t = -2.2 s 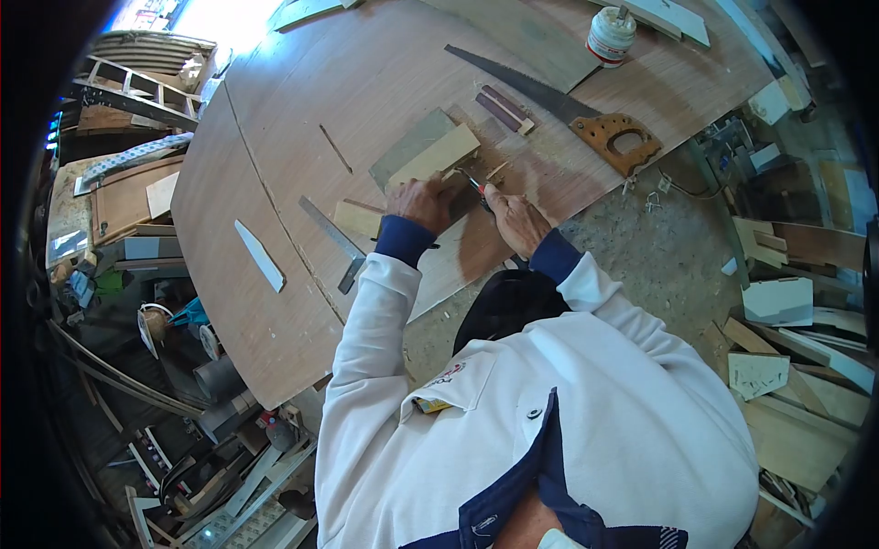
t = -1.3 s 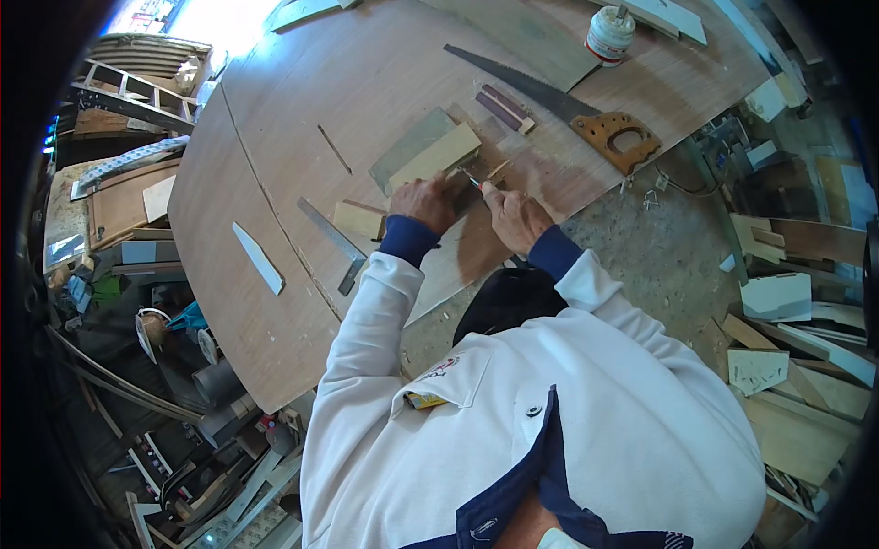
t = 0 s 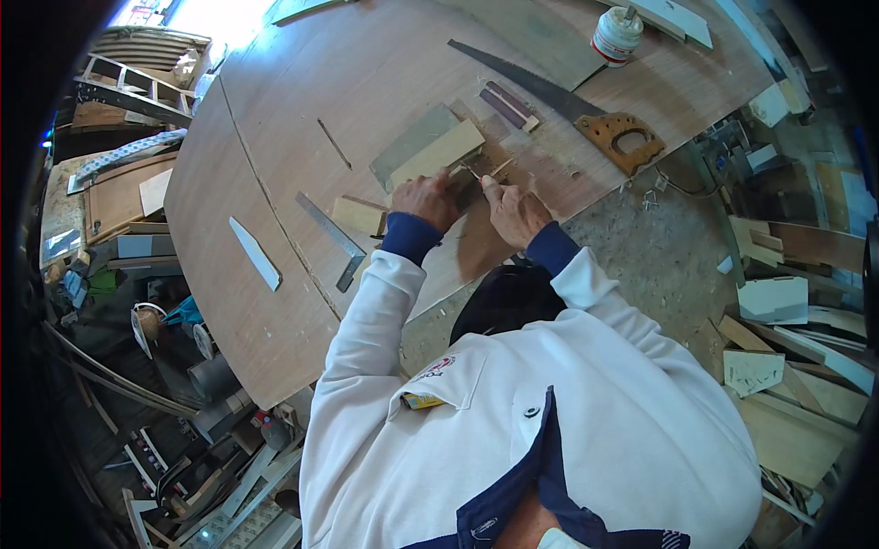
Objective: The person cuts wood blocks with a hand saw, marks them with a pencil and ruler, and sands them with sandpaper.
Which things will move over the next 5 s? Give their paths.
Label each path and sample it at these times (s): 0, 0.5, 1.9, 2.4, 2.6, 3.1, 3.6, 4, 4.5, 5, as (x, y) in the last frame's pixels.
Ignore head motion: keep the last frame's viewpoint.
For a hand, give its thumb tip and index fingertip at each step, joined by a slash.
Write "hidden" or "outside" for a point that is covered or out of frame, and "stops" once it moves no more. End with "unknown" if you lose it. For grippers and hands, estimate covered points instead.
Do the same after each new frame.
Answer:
red utility knife: (481, 180) (488, 186) (493, 190) (552, 169) (537, 167) (530, 182) (518, 210) (518, 210) hidden hidden
square plywood piece: (460, 184) (463, 186) (463, 186) (441, 184) (434, 189) (437, 190) (439, 187) (429, 185) (421, 195) (436, 215)
wood stick wrapped in maroon sandpaper: (508, 106) (508, 106) (508, 106) (508, 106) (508, 106) (507, 103) (479, 86) (470, 153) (488, 156) (478, 166)
left hand: (456, 189)/(444, 183) (450, 195)/(446, 185) (456, 188)/(445, 181) (434, 178)/(428, 166) (431, 175)/(431, 168) (428, 182)/(428, 165) (422, 169)/(422, 159) (414, 170)/(403, 159) (411, 180)/(406, 174) (434, 181)/(412, 166)
right hand: (482, 184)/(494, 202) (490, 189)/(498, 210) (487, 180)/(498, 193) (538, 165)/(552, 170) (526, 166)/(545, 160) (512, 136)/(533, 119) (485, 99)/(491, 79) (478, 161)/(461, 146) (502, 166)/(488, 143) (489, 173)/(486, 149)

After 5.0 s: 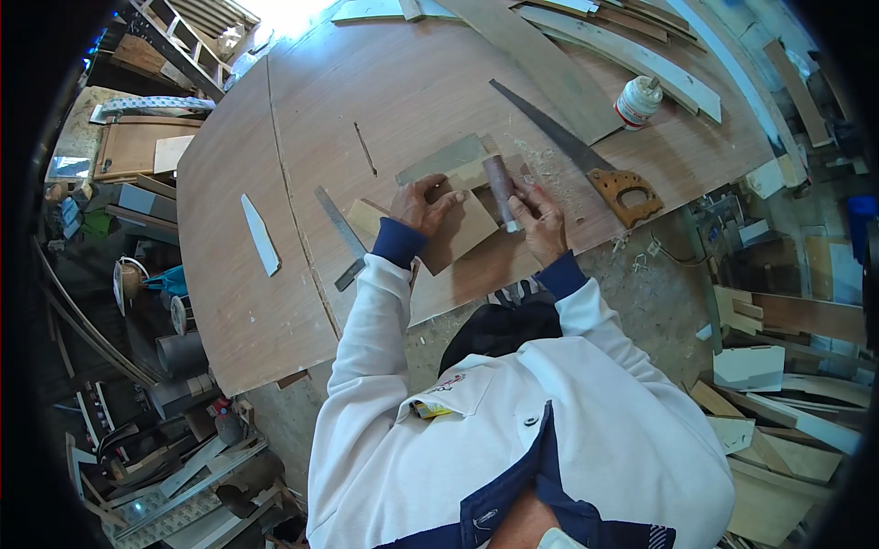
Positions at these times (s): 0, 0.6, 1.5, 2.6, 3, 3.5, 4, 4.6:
red utility knife: hidden hidden hidden (571, 203) (551, 217) (526, 229) (523, 234) (535, 232)
square plywood piece: (455, 229) (454, 246) (471, 234) (480, 228) stops
wood stick wrapped in maroon sandpaper: (501, 192) (497, 149) (482, 121) (487, 127) stops
left hand: (460, 197)/(442, 181) (453, 221)/(433, 200) (483, 221)/(452, 199) (494, 258)/(482, 207) (483, 238)/(477, 207) (488, 240)/(486, 216) stops
right hand: (510, 200)/(510, 180) (501, 160)/(506, 148) (486, 124)/(497, 110) (572, 219)/(566, 227) (548, 244)/(540, 243) (534, 245)/(530, 264) (530, 246)/(527, 264) (542, 238)/(534, 266)

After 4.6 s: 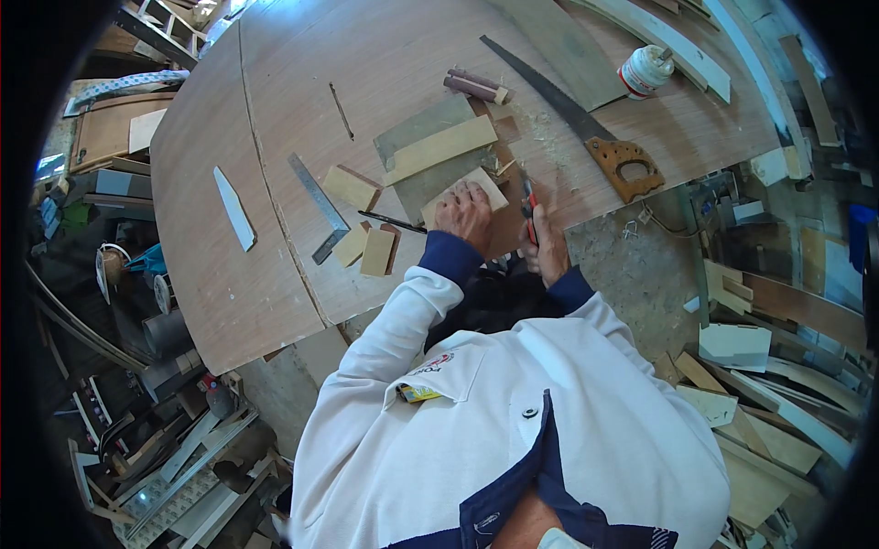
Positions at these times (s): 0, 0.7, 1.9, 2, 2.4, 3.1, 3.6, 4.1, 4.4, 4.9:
red utility knife: (529, 211) (535, 177) (498, 197) (497, 195) (503, 204) (500, 199) (497, 195) (497, 188) (521, 196) (508, 188)
square plywood piece: (466, 202) (459, 177) (472, 189) (473, 188) (475, 187) (474, 189) (474, 188) (475, 189) (452, 174) (447, 169)
left hand: (475, 212)/(469, 187) (460, 181)/(452, 173) (459, 198)/(463, 190) (461, 198)/(462, 192) (463, 197)/(459, 196) (464, 202)/(462, 202) (463, 201)/(461, 200) (465, 199)/(461, 198) (450, 163)/(443, 157) (446, 164)/(441, 146)
right hand: (534, 211)/(525, 240) (528, 184)/(526, 181) (510, 199)/(506, 225) (508, 198)/(508, 220) (514, 205)/(507, 221) (512, 203)/(508, 230) (509, 199)/(505, 219) (502, 189)/(503, 211) (529, 179)/(521, 213) (517, 174)/(509, 214)

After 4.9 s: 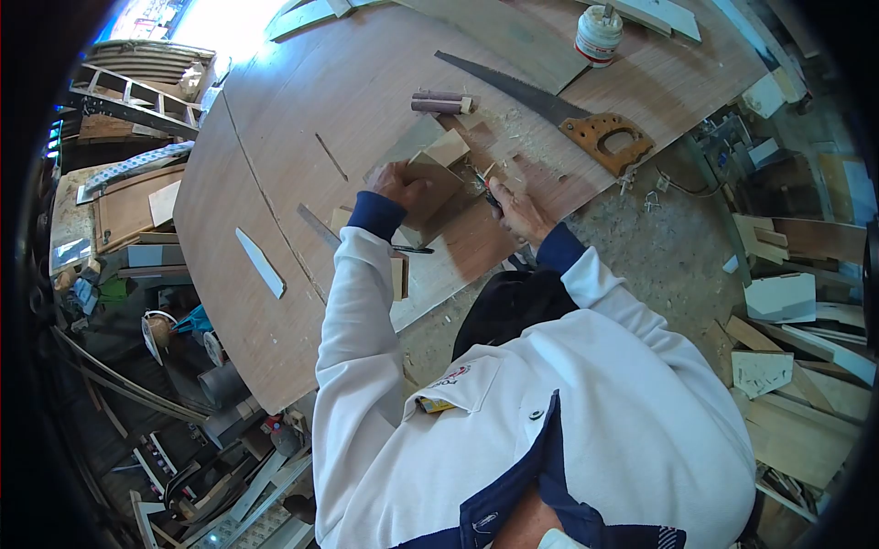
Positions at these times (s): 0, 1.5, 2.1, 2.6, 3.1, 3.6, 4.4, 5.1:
red utility knife: (489, 194) (489, 176) (497, 149) (517, 163) stops
square plywood piece: (430, 189) (446, 195) (415, 192) (420, 188) (386, 206) (371, 196) (395, 173) (415, 160)
wood stick wrapped in maroon sandpaper: (442, 103) (442, 103) (442, 103) (442, 103) (437, 104) (413, 108) (419, 119) (454, 151)
left hand: (427, 185)/(421, 170) (440, 200)/(431, 193) (404, 190)/(402, 172) (415, 190)/(383, 172) (381, 215)/(389, 177) (339, 210)/(373, 173) (358, 185)/(388, 152) (421, 175)/(397, 148)
right hand: (493, 178)/(498, 218) (493, 178)/(506, 192) (501, 157)/(515, 142) (436, 171)/(440, 164) (441, 112)/(441, 91) (410, 120)/(413, 103) (415, 128)/(417, 109) (449, 143)/(446, 135)

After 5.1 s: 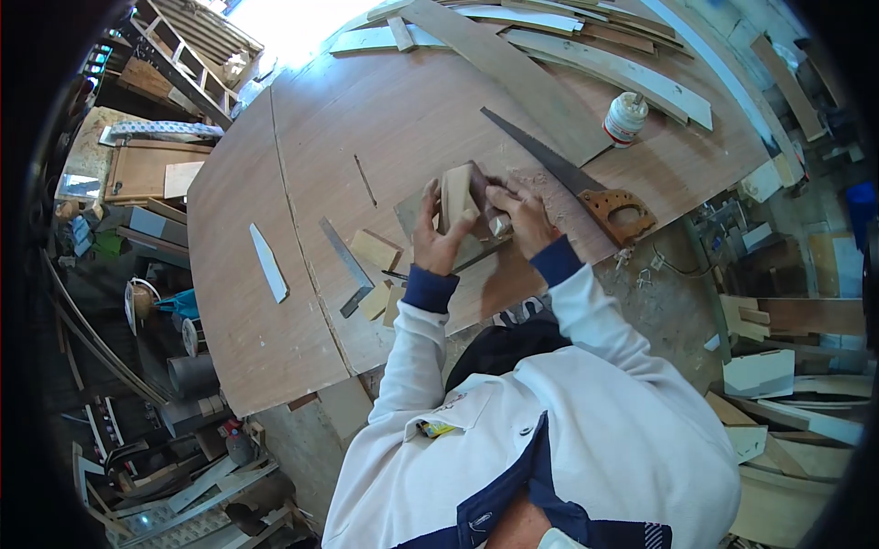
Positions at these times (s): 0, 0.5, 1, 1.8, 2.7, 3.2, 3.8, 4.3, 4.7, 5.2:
square plywood piece: (459, 199) (467, 231) (462, 227) (442, 208) (451, 225) (455, 212) (455, 211) (459, 207) (460, 193) (463, 185)
wood stick wrapped in maroon sandpaper: (488, 200) (519, 191) (478, 182) (496, 211) (472, 195) (502, 199) (493, 221) (502, 207) (502, 195) (509, 196)
left hand: (464, 212)/(442, 185) (459, 221)/(450, 206) (455, 225)/(449, 208) (423, 209)/(409, 205) (456, 228)/(453, 220) (449, 222)/(446, 214) (447, 224)/(445, 215) (456, 216)/(453, 210) (452, 209)/(454, 206) (453, 206)/(454, 198)
right hand: (490, 191)/(486, 184) (519, 193)/(519, 176) (485, 189)/(486, 167) (499, 224)/(500, 199) (472, 212)/(473, 192) (504, 208)/(505, 185) (496, 236)/(490, 217) (499, 219)/(508, 198) (499, 210)/(508, 193) (514, 199)/(516, 179)

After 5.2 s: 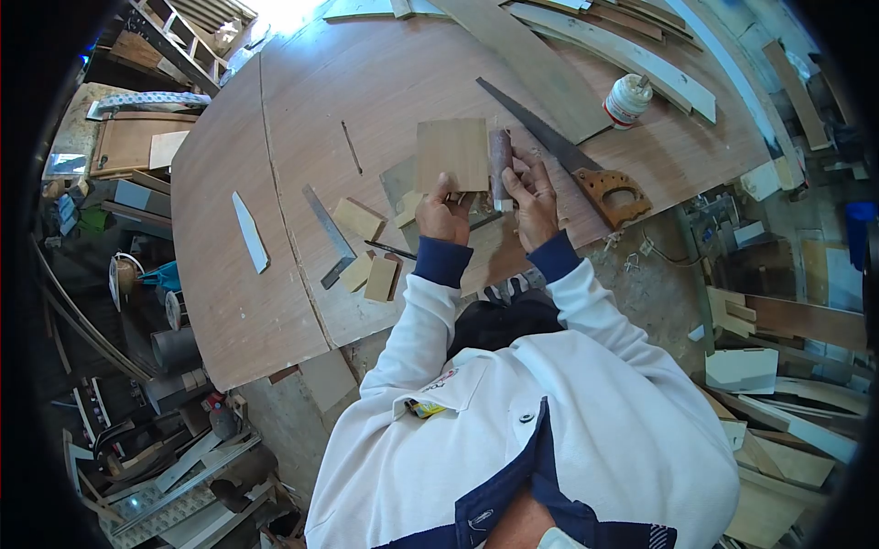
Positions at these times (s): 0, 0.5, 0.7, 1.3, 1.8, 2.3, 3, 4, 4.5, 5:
red utility knife: (536, 194) (536, 194) (536, 194) (536, 194) (536, 194) (536, 194) (536, 194) (514, 184) (529, 190) (532, 218)
square plywood piece: (453, 155) (443, 168) (442, 190) (451, 190) (442, 185) (438, 176) (466, 188) (461, 206) (467, 212) (469, 216)
wood stick wrapped in maroon sandpaper: (501, 169) (514, 161) (506, 172) (494, 167) (494, 174) (488, 194) (539, 159) stops
left hand: (441, 175)/(443, 168) (448, 197)/(441, 190) (459, 202)/(453, 193) (470, 196)/(463, 190) (461, 190)/(454, 185) (467, 184)/(469, 183) (482, 212)/(476, 199) (456, 215)/(451, 199) (459, 220)/(456, 213) (463, 224)/(462, 219)
right hand: (507, 171)/(510, 151) (517, 159)/(518, 145) (511, 170)/(514, 155) (500, 174)/(498, 161) (499, 180)/(502, 164) (488, 204)/(495, 190) (541, 147)/(548, 130) (531, 209)/(532, 180) (523, 210)/(531, 209) (506, 251)/(516, 253)

